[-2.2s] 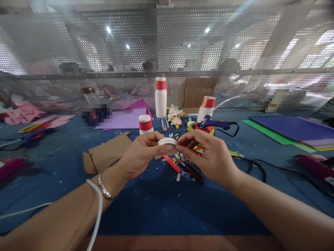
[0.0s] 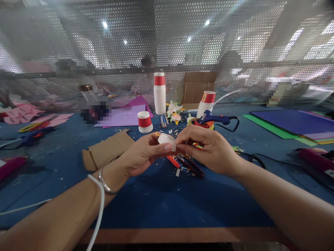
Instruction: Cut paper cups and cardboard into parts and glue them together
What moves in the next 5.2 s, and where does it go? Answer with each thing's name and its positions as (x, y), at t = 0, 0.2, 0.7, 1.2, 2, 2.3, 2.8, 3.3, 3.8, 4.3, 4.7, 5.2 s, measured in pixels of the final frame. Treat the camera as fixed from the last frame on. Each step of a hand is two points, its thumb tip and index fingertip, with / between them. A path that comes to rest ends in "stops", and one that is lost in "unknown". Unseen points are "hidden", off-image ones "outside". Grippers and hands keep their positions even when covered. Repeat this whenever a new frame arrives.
white paper cup base with yellow strip: (167, 142) (167, 142) (165, 133) (167, 138) (162, 132) (156, 130) (163, 155) (157, 169) (156, 171) stops
small light green paper cutout: hidden hidden hidden hidden hidden (151, 147) (151, 147) (151, 147) (152, 146) (152, 136) (154, 137) (158, 136)
left hand: (175, 146)/(174, 141) (176, 146)/(173, 141) (168, 142)/(167, 122) (169, 137)/(167, 133) (167, 132)/(166, 129) (160, 129)/(159, 125) (166, 159)/(164, 148) (156, 167)/(144, 169) (153, 152)/(153, 146) (151, 137)/(149, 140) (154, 138)/(153, 139) (157, 137)/(156, 138)
right hand: (178, 146)/(177, 149) (178, 147)/(177, 150) (176, 139)/(177, 134) (175, 141)/(178, 135) (177, 141)/(179, 137) (180, 137)/(182, 135) (186, 139)/(188, 143) (191, 141)/(192, 145) (190, 142)/(191, 145) (189, 137)/(191, 140) (193, 138)/(192, 143) (190, 136)/(191, 140)

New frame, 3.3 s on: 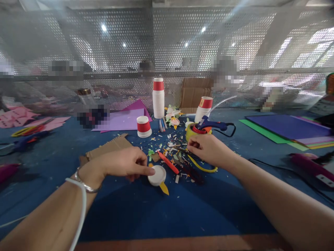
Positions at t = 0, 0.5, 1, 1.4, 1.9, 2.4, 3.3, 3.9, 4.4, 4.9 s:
small light green paper cutout: (151, 153) (151, 151) (151, 141) (153, 142) (157, 142) (171, 144) (163, 146) (157, 147) stops
left hand: (156, 174)/(144, 175) (153, 157)/(152, 151) (151, 142)/(148, 145) (154, 143)/(153, 144) (157, 142)/(155, 144) (172, 147)/(171, 150) (161, 144)/(160, 146) (155, 143)/(154, 147) (153, 172)/(146, 173) (153, 165)/(148, 169)
right hand: (190, 147)/(191, 150) (189, 147)/(190, 150) (189, 143)/(191, 146) (192, 143)/(192, 148) (189, 141)/(190, 145) (171, 148)/(176, 155) (179, 146)/(180, 152) (192, 136)/(192, 140) (212, 119)/(211, 121) (212, 124)/(214, 125)

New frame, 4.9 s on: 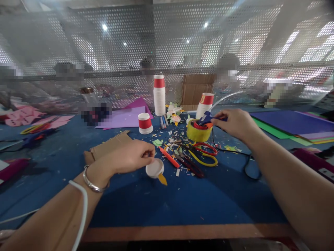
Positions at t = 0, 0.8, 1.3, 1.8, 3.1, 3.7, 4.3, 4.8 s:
white paper cup base with yellow strip: (155, 168) (153, 131) (144, 130) (156, 141) stops
dark blue hot glue gun: (213, 118) (219, 95) (218, 103) (204, 113) (191, 128) (192, 129) (192, 129) hidden
left hand: (154, 159)/(150, 163) (158, 129)/(153, 127) (151, 126)/(145, 125) (156, 134)/(151, 128) (157, 142)/(154, 136) (157, 141)/(153, 137) stops
right hand: (212, 119)/(214, 120) (226, 99)/(228, 103) (211, 106)/(218, 112) (196, 119)/(198, 122) (186, 143)/(182, 140) (188, 141)/(190, 147) (190, 139)/(192, 146) unknown

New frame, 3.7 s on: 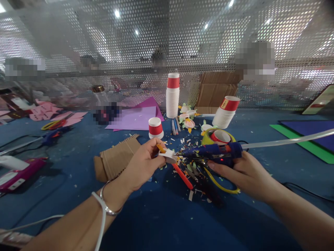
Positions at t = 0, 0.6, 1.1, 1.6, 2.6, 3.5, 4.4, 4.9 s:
white paper cup base with yellow strip: (169, 155) (168, 156) (168, 155) (167, 151) (167, 152) (166, 153) (163, 146) (158, 142)
dark blue hot glue gun: (216, 152) (216, 152) hidden hidden (219, 151) (220, 151) (232, 137) (237, 131)
left hand: (170, 158)/(166, 152) (171, 159)/(165, 153) (170, 159)/(164, 154) (172, 156)/(162, 151) (172, 156)/(160, 152) (171, 158)/(162, 152) (162, 144)/(163, 139) (154, 136)/(155, 136)

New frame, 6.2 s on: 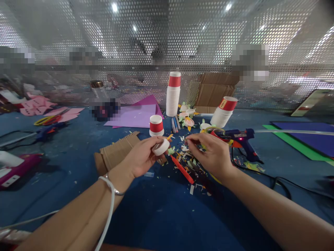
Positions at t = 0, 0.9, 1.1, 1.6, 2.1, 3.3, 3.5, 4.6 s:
small light green paper cutout: (186, 142) (173, 147) (173, 148) (172, 149) hidden (170, 140) (169, 140) (169, 134)
left hand: (164, 138)/(167, 140) (169, 140)/(172, 141) (169, 141)/(173, 142) (170, 142)/(172, 144) (171, 142)/(173, 143) (159, 143)/(162, 133) (158, 142)/(160, 134) (159, 136)/(162, 134)
right hand: (189, 141)/(186, 142) (182, 156)/(176, 154) (182, 157)/(175, 155) (180, 159)/(174, 156) (179, 160)/(173, 153) (179, 150)/(176, 150) (175, 154)/(174, 153) (177, 157)/(180, 158)

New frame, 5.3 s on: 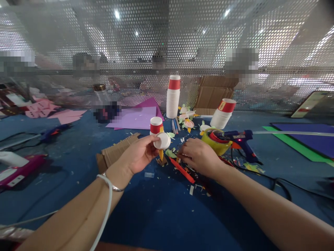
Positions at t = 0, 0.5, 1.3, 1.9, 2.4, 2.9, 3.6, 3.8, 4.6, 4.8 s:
white paper cup base with yellow strip: (162, 141) (164, 143) (167, 144) (167, 144) (166, 145) (164, 149) (171, 154) (171, 155) (169, 149) (170, 149)
small light green paper cutout: (171, 135) (174, 138) (177, 142) (177, 142) (177, 142) (177, 145) hidden hidden (182, 147) (183, 148)
small light green paper cutout: hidden (175, 145) (172, 148) (172, 150) (171, 153) (173, 157) hidden hidden hidden hidden
left hand: (160, 137)/(160, 135) (164, 140)/(165, 140) (166, 142)/(167, 140) (164, 143)/(168, 140) (166, 141)/(167, 140) (164, 145)/(166, 141) (170, 149)/(169, 144) (171, 149)/(171, 144) (171, 144)/(173, 143) (171, 147)/(174, 142)
right hand: (179, 154)/(181, 156) (184, 154)/(177, 149) (182, 155)/(176, 149) (182, 156)/(176, 151) (181, 157)/(175, 155) (184, 155)/(181, 145) (179, 152)/(181, 156) (179, 151)/(181, 155) (174, 159)/(176, 157) (175, 160)/(177, 158)

